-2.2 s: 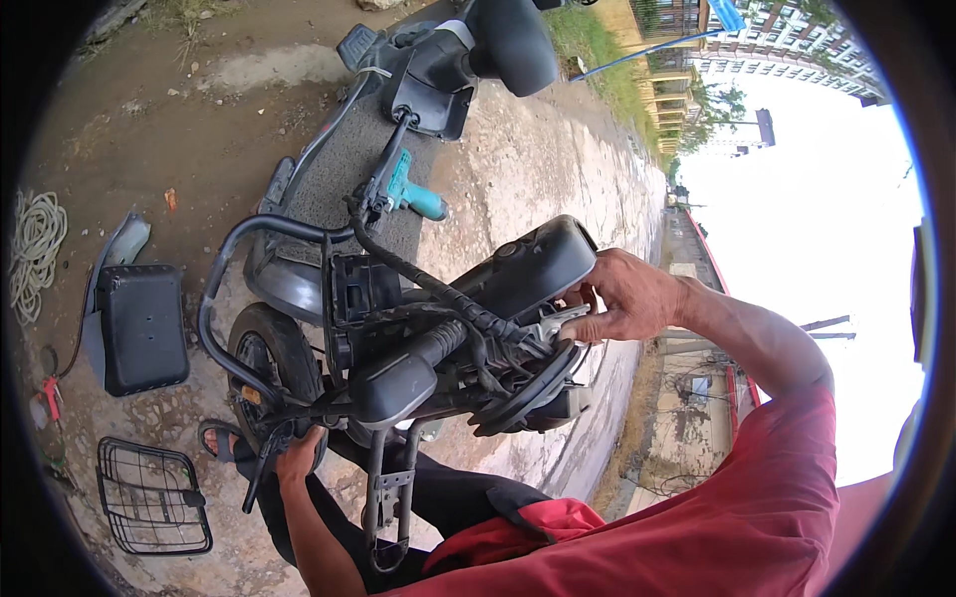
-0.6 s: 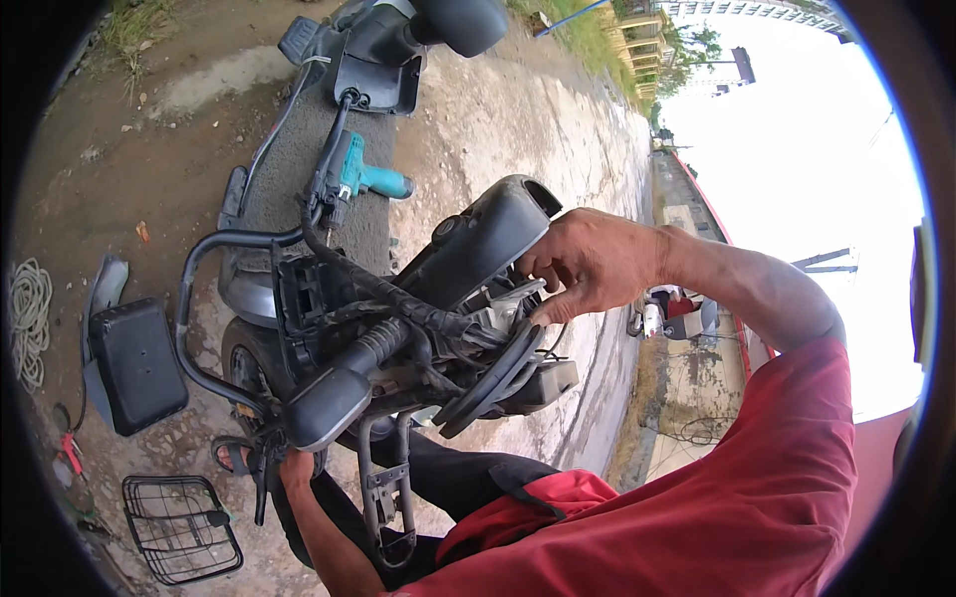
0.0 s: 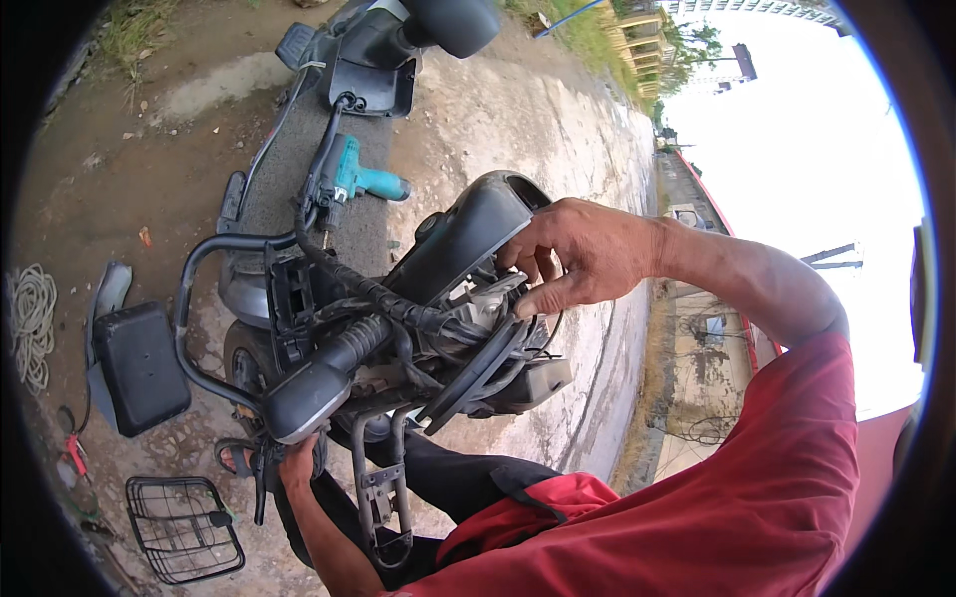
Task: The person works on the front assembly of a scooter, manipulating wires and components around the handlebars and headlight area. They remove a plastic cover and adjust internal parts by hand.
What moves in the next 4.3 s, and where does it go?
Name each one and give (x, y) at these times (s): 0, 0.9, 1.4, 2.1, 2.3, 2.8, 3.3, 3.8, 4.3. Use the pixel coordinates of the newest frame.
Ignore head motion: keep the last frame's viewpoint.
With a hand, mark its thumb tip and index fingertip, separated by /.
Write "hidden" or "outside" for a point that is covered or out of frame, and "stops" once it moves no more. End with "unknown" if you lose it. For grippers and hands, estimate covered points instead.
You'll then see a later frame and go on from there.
right hand: (519, 316)/(539, 278) (522, 321)/(528, 274) (521, 320)/(529, 277) (532, 323)/(529, 273) (516, 311)/(533, 281) (521, 320)/(527, 275) (527, 319)/(527, 276) (534, 319)/(527, 275) (532, 307)/(525, 263)

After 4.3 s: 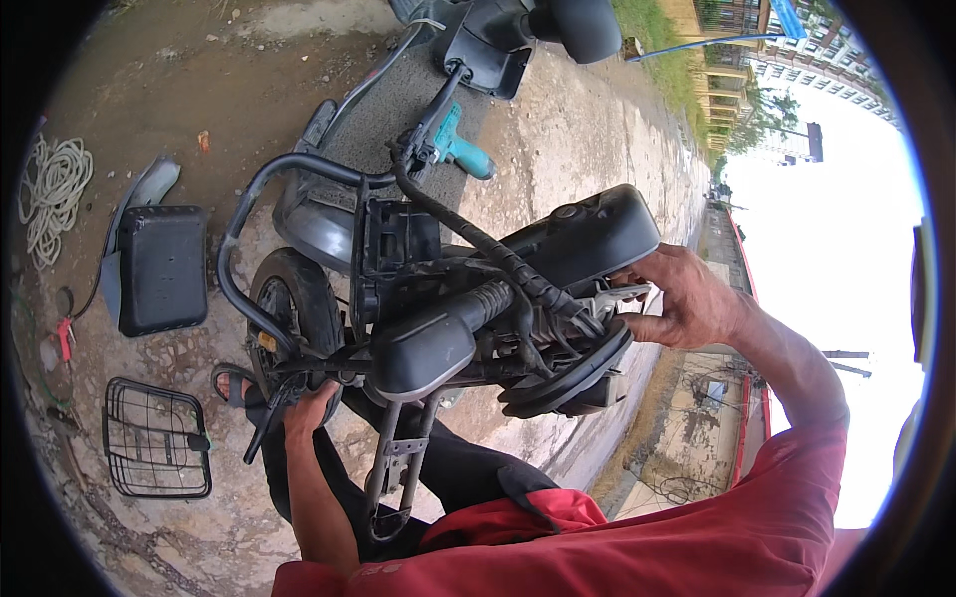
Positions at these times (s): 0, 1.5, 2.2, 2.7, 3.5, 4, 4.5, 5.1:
left hand: (333, 384)/(315, 369) (347, 378)/(335, 361) (346, 377)/(337, 363) (344, 377)/(333, 363) (340, 375)/(326, 362) (331, 375)/(311, 390) (322, 381)/(304, 390) (306, 378)/(293, 379)
right hand: (615, 324)/(617, 283) (632, 326)/(621, 272) (618, 340)/(606, 267) (630, 322)/(621, 265) (623, 338)/(612, 271) (614, 330)/(617, 287) (600, 316)/(613, 301) (606, 321)/(610, 292)

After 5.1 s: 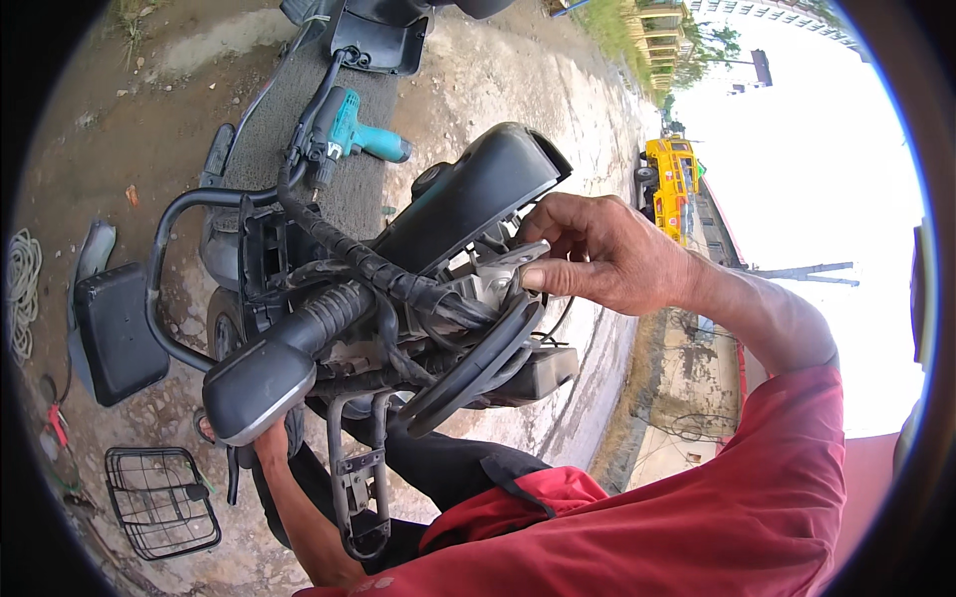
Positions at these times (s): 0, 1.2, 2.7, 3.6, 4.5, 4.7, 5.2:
left hand: (276, 402)/(267, 405) (280, 404)/(272, 408) (283, 400)/(277, 414) (284, 400)/(276, 409) (268, 395)/(262, 403) (268, 395)/(275, 398) (258, 411)/(267, 411)
right hand: (527, 284)/(533, 246) (530, 296)/(532, 249) (522, 282)/(537, 249) (534, 298)/(526, 244) (527, 298)/(525, 251) (492, 285)/(524, 256) (498, 303)/(496, 242)

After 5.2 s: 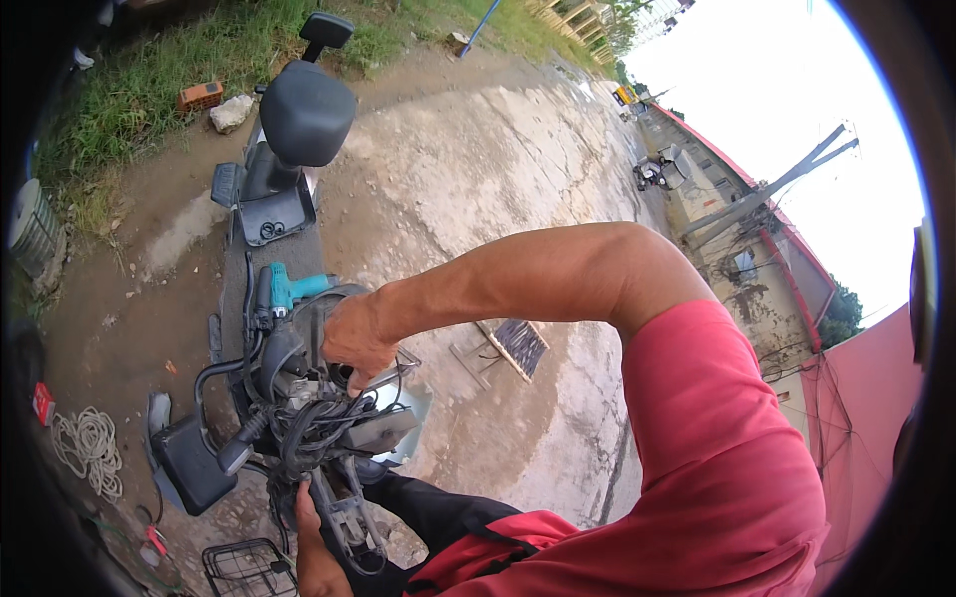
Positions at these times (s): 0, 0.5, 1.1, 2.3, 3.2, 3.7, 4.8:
left hand: (306, 493)/(316, 492) (301, 477)/(308, 474) (312, 477)/(322, 478) stops
right hand: (356, 392)/(357, 352) (352, 392)/(369, 358) (359, 384)/(366, 350) (363, 386)/(371, 346) (357, 382)/(377, 348) (353, 383)/(386, 350) (362, 383)/(354, 351)

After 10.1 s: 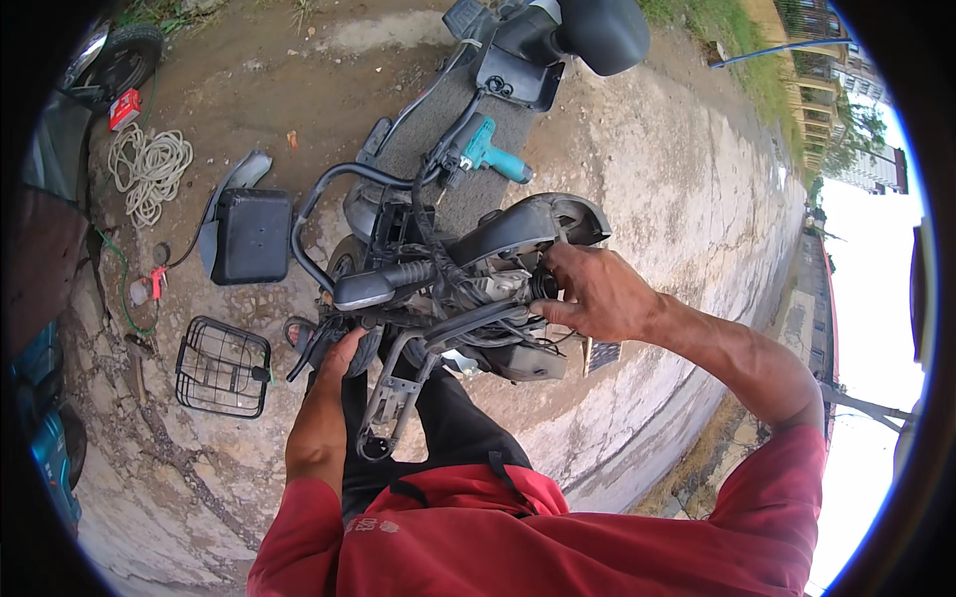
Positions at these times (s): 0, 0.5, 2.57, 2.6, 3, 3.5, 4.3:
black threaded ring nut: (545, 284) (544, 282) (547, 293) (548, 292) (549, 287) (550, 288) (583, 285)
right hand: (542, 310)/(558, 270) (543, 304)/(564, 273) (566, 305)/(557, 276) (565, 306)/(559, 273) (547, 293)/(571, 283) (560, 309)/(558, 273) (576, 304)/(586, 283)

